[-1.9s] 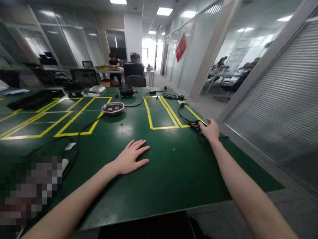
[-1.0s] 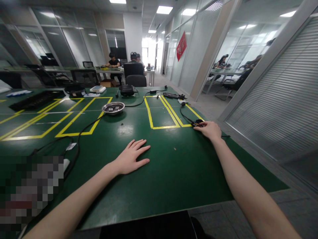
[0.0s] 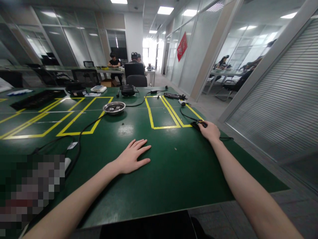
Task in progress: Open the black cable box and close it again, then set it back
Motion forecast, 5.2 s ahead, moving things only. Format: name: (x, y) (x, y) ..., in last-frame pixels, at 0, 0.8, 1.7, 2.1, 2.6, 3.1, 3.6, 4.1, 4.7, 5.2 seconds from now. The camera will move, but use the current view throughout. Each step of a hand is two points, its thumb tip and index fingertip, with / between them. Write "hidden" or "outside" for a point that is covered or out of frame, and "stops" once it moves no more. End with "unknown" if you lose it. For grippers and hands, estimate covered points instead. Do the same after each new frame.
black cable box lid: (201, 122) (148, 152) (148, 142) stops
black cable box base: (198, 127) (152, 163) (150, 161) (150, 161) (150, 161) (150, 161) (150, 161) (150, 163) (150, 163) (152, 159)
circuit board with black power cable: (200, 124) (151, 158) (155, 151) (149, 153) (149, 151) (148, 153) (148, 156) (149, 159) (149, 160) (152, 156)
left hand: (150, 160)/(151, 147) (152, 166)/(153, 150) (143, 160)/(151, 145) (144, 159)/(151, 145) (142, 148)/(146, 142) (142, 145)/(134, 155) (140, 156)/(139, 157) (143, 161)/(139, 160) (144, 165)/(138, 165) (144, 158)/(144, 160)
right hand: (198, 124)/(200, 123) (154, 164)/(146, 156) (163, 152)/(168, 151) (158, 154)/(162, 154) (158, 151)/(162, 151) (158, 147)/(162, 151) (156, 151)/(166, 157) (157, 154)/(162, 158) (156, 157)/(160, 161) (156, 150)/(163, 156)

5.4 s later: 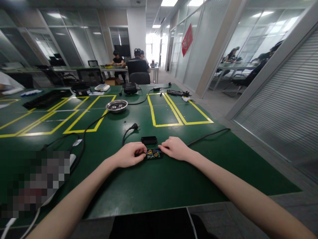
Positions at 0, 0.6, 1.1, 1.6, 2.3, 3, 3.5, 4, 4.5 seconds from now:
black cable box lid: (149, 140) (149, 140) (149, 140) (149, 140) (152, 143) (154, 148) (154, 150) stops
left hand: (145, 156)/(145, 156) (144, 157)/(141, 158) (142, 154)/(141, 158) (149, 159)/(145, 152) (149, 159)/(152, 136) (149, 159)/(149, 150) (149, 158)/(147, 150) (149, 156)/(148, 150) (154, 157)/(149, 152)
right hand: (157, 147)/(166, 154) (156, 148)/(164, 153) (156, 148)/(163, 152) (157, 145)/(160, 148) (157, 148)/(154, 141) (158, 157)/(153, 149) (159, 158)/(154, 149) (159, 159)/(154, 148) (155, 156)/(157, 151)

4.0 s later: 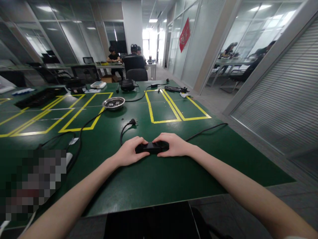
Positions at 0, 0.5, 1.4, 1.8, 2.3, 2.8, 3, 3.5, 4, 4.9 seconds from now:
black cable box lid: (152, 146) (150, 147) (149, 145) (149, 146) (161, 133) (195, 111) (196, 113) (196, 113) (199, 116) (199, 116)
black cable box base: (152, 151) (150, 151) (148, 148) (147, 150) (159, 135) (194, 113) (195, 115) (193, 117) (196, 119) (196, 120)
left hand: (148, 153)/(146, 147) (152, 154)/(147, 149) (150, 150)/(146, 145) (153, 151)/(149, 148) (150, 149)/(152, 136) (151, 154)/(154, 149) stops
right hand: (158, 156)/(152, 145) (154, 153)/(155, 148) (153, 149)/(152, 143) (155, 147)/(151, 145) (162, 137)/(157, 128) (192, 113)/(196, 110) (192, 116)/(196, 113) (195, 115)/(197, 113) (192, 117)/(201, 111) (194, 119)/(199, 117)

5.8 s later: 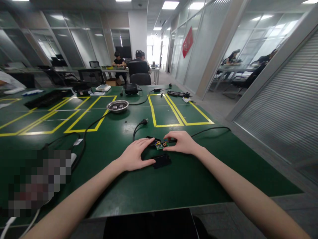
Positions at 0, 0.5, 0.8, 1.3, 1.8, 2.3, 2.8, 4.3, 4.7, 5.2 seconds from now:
black cable box base: (161, 161) (161, 161) (161, 161) (161, 161) (161, 161) (161, 161) (161, 161) (161, 161) (155, 154) (155, 153)
circuit board with black power cable: (161, 144) (162, 149) (156, 151) stops
left hand: (154, 162)/(155, 139) (155, 162)/(154, 144) (154, 162)/(155, 143) (151, 161)/(154, 139) (150, 160)/(153, 140) (150, 158)/(152, 138) (149, 157)/(151, 139) (145, 151)/(144, 151) (144, 153)/(143, 154) (144, 151)/(146, 152)
right hand: (164, 149)/(164, 141) (166, 150)/(168, 149) (159, 151)/(161, 151) (160, 150)/(158, 143) (163, 157)/(157, 140) (161, 154)/(157, 140) (160, 152)/(156, 141) (164, 149)/(164, 149) (164, 149)/(164, 151) (166, 152)/(166, 153)

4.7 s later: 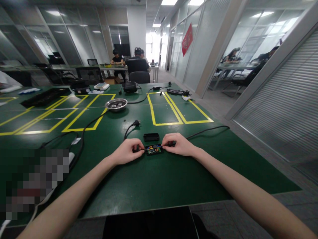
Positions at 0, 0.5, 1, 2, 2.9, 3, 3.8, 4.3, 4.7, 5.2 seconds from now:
black cable box lid: (152, 137) (152, 137) (152, 136) (154, 142) (153, 145) (153, 145) (155, 147) (155, 149) (153, 149) (153, 147)
black cable box base: (154, 153) (154, 152) (152, 146) (153, 149) (153, 149) (153, 149) (155, 151) (155, 153) (152, 153) (152, 150)
left hand: (143, 151)/(142, 153) (143, 150)/(146, 150) (142, 145)/(143, 147) (146, 150)/(152, 142) (147, 152)/(152, 144) (147, 152)/(152, 144) (151, 153)/(148, 148) (150, 155)/(147, 151) (154, 154)/(154, 148) (153, 153)/(150, 149)
right hand: (163, 148)/(164, 150) (165, 151)/(165, 151) (161, 144)/(161, 146) (159, 150)/(157, 142) (159, 151)/(158, 145) (159, 147)/(159, 143) (159, 154)/(154, 144) (159, 153)/(159, 150) (156, 154)/(155, 149) (157, 151)/(154, 145)

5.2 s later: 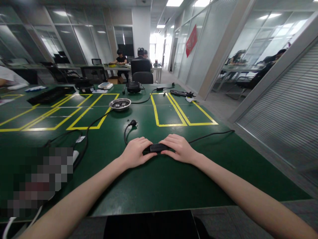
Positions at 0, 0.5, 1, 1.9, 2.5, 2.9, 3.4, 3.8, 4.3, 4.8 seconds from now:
black cable box lid: (157, 147) (152, 148) (195, 116) (207, 121) (212, 120) (208, 122) (204, 123) (178, 133) (156, 149) (161, 141)
black cable box base: (157, 151) (178, 133) (195, 119) (207, 123) (209, 124) (206, 125) (203, 126) (177, 136) (153, 154) (160, 150)
circuit board with black power cable: hidden hidden hidden hidden (207, 123) (205, 124) (203, 125) (177, 135) (161, 157) (162, 155)
left hand: (157, 153)/(153, 149) (157, 151)/(150, 154) (153, 154)/(157, 151) (154, 156)/(157, 154) (154, 156)/(156, 155) (154, 156)/(156, 155) (154, 156)/(156, 155) (154, 154)/(158, 149) (151, 162)/(156, 144) (154, 159)/(154, 149)
right hand: (160, 152)/(157, 146) (159, 157)/(151, 150) (191, 119)/(194, 112) (204, 122)/(209, 117) (208, 120)/(210, 120) unknown

